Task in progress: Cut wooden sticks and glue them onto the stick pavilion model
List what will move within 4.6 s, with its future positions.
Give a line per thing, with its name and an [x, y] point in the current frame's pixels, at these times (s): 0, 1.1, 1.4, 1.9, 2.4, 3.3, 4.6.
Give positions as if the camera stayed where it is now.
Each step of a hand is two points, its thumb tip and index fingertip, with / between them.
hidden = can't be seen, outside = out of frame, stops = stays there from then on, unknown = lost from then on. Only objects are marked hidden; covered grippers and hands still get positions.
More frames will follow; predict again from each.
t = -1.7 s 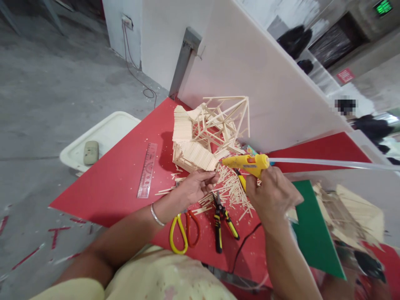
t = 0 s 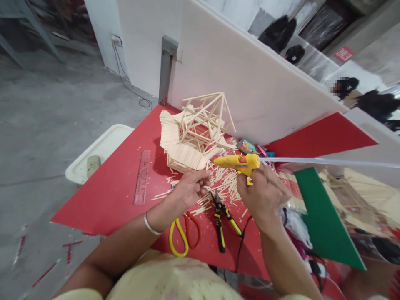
yellow hot glue gun: [242, 163] [240, 223] stops
left hand: [211, 173]/[207, 175] [208, 186]/[212, 176] [209, 185]/[211, 175] [202, 183]/[204, 171] [201, 183]/[204, 171] [198, 181]/[197, 173] [197, 181]/[200, 172]
right hand: [245, 173]/[249, 167] [212, 176]/[209, 169] [208, 175]/[206, 168] [206, 174]/[207, 169] [206, 175]/[206, 168] [205, 175]/[205, 166] [206, 175]/[205, 165]

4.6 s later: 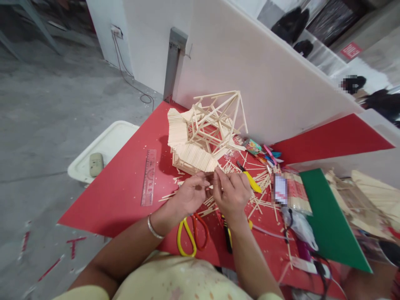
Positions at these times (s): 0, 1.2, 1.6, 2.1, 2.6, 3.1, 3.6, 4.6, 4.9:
left hand: [210, 185]/[213, 176] [220, 185]/[219, 186] [217, 186]/[216, 176] [210, 177]/[211, 175] [219, 188]/[210, 193] [224, 194]/[218, 195] [224, 197]/[219, 197] [218, 197]/[215, 197] [216, 197]/[213, 197]
right hand: [217, 178]/[216, 168] [227, 193]/[229, 184] [225, 187]/[224, 172] [220, 183]/[218, 169] [218, 192]/[218, 181] [217, 195]/[212, 192] [221, 198]/[215, 192] [217, 200]/[210, 191] [217, 199]/[211, 194]

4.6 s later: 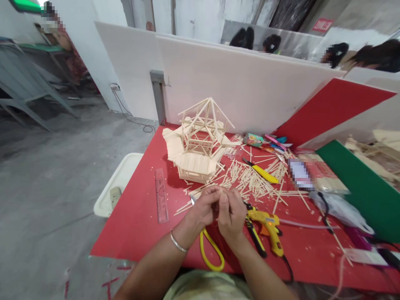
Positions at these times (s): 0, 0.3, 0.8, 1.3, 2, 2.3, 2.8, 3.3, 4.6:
left hand: [223, 194]/[222, 196] [222, 195]/[221, 196] [224, 191]/[221, 198] [224, 193]/[218, 198] [223, 192]/[219, 198] [224, 193]/[219, 198] [224, 194]/[219, 198] [224, 194]/[219, 199] [219, 185]/[220, 192]
right hand: [223, 196]/[214, 190] [222, 196]/[216, 193] [218, 200]/[217, 206] [216, 202]/[215, 204] [216, 202]/[214, 202] [216, 203]/[213, 203] [216, 203]/[214, 203] [216, 205]/[214, 204] [227, 204]/[221, 193]

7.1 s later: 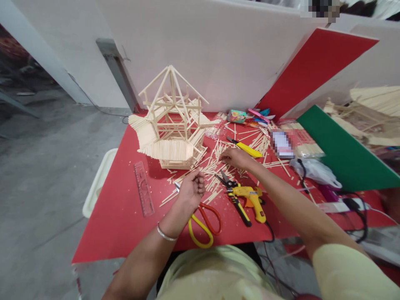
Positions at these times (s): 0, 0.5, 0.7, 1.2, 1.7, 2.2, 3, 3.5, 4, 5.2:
yellow hot glue gun: [251, 195] [251, 195] [251, 195] [251, 195] [251, 195] [251, 195] [250, 196] [252, 196] [259, 181] [257, 179]
short wooden stick: hidden [215, 162] [215, 163] [213, 170] [210, 173] [212, 174] [214, 178] [216, 177] [217, 176] [213, 175]
left hand: [201, 169]/[201, 176] [201, 170]/[201, 176] [201, 170]/[201, 176] [204, 169]/[207, 175] [209, 170]/[208, 178] [210, 173]/[209, 175] [215, 179]/[212, 176] [218, 179]/[214, 171] [218, 179]/[213, 177] [216, 176]/[211, 175]
right hand: [223, 160]/[221, 160] [218, 162]/[216, 164] [217, 163]/[215, 164] [217, 168]/[217, 171] [219, 170]/[213, 171] [220, 161]/[223, 171] [260, 204]/[257, 190] [268, 193]/[259, 188] [276, 182]/[267, 174] [273, 177]/[262, 170]

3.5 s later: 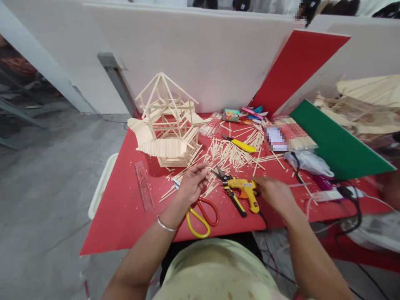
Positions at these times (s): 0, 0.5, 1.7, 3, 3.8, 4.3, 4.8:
yellow hot glue gun: [246, 187] [252, 174] stops
scissors with yellow and red handles: [198, 211] [198, 211] [198, 211] [210, 207] stops
short wooden stick: [208, 169] [209, 169] [206, 169] [197, 195] [197, 196] [200, 196] [193, 189]
left hand: [209, 170]/[207, 165] [210, 171]/[207, 171] [208, 169]/[204, 169] [198, 191]/[201, 192] [196, 192]/[202, 192] [199, 194]/[202, 190] [195, 191]/[200, 194]
right hand: [261, 184]/[252, 180] [268, 174]/[260, 167] [265, 168]/[255, 163] [212, 212]/[209, 192] [212, 210]/[208, 191] [213, 211]/[206, 196] [211, 210]/[207, 192]

